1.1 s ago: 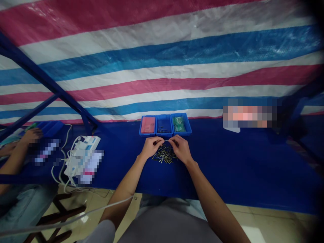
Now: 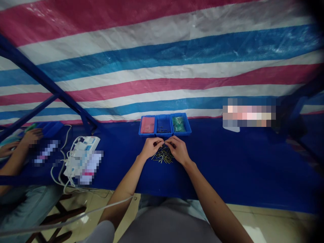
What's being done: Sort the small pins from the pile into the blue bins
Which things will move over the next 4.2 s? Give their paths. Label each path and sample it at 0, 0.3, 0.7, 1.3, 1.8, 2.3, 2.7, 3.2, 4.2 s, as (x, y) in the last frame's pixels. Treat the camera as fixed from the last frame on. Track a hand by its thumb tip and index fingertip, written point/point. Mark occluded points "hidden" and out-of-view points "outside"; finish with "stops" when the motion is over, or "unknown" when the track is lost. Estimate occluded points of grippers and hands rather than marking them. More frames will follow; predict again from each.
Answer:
small thin metal pin: (165, 142) (165, 142) (165, 141) (164, 141) (165, 141) (165, 141) (165, 141) (166, 141) (157, 135)
left hand: (164, 142)/(165, 143) (164, 143)/(165, 144) (164, 143)/(164, 144) (163, 141)/(164, 142) (164, 142)/(164, 143) (163, 141)/(163, 142) (163, 141)/(163, 142) (163, 141)/(163, 142) (157, 135)/(156, 135)
right hand: (167, 142)/(164, 143) (167, 142)/(165, 143) (167, 141)/(167, 145) (167, 142)/(165, 141) (169, 141)/(167, 143) (168, 142)/(166, 142) (168, 141)/(166, 143) (169, 140)/(172, 148) (170, 141)/(169, 142)

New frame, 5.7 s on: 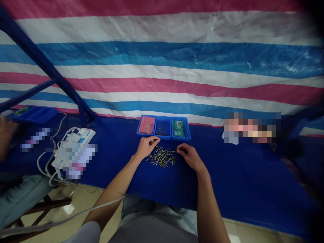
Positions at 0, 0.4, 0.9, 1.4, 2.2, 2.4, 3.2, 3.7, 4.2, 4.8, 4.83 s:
small thin metal pin: (174, 151) (168, 147) (166, 147) (164, 145) stops
left hand: (159, 141)/(160, 141) (163, 146)/(165, 143) (164, 149)/(166, 147) (163, 148)/(165, 147) (163, 147)/(164, 147) (163, 147)/(164, 147) stops
right hand: (178, 150)/(177, 151) (173, 147)/(172, 148) (169, 149)/(165, 149) (168, 148)/(164, 145) (167, 148)/(163, 146) (167, 148)/(163, 147) (165, 145)/(164, 148) (166, 148)/(162, 144) (167, 146)/(166, 151) (167, 147)/(165, 145) (167, 147)/(165, 145)

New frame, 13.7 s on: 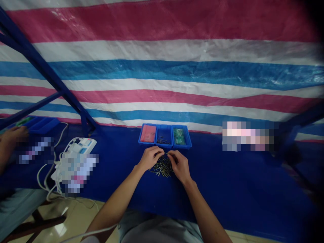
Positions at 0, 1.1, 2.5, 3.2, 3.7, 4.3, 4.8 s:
small thin metal pin: (166, 153) (166, 153) (167, 154) (158, 142) hidden hidden hidden
small thin metal pin: hidden hidden hidden hidden hidden (159, 153) (166, 154)
left hand: (164, 153)/(164, 154) (164, 153)/(164, 154) (164, 154)/(165, 155) (156, 145)/(156, 144) (158, 147)/(159, 143) (157, 154)/(159, 152) (163, 155)/(164, 154)
right hand: (170, 155)/(168, 153) (170, 155)/(168, 156) (169, 155)/(168, 160) (170, 154)/(171, 160) (170, 155)/(170, 160) (171, 154)/(171, 160) (170, 155)/(169, 156)

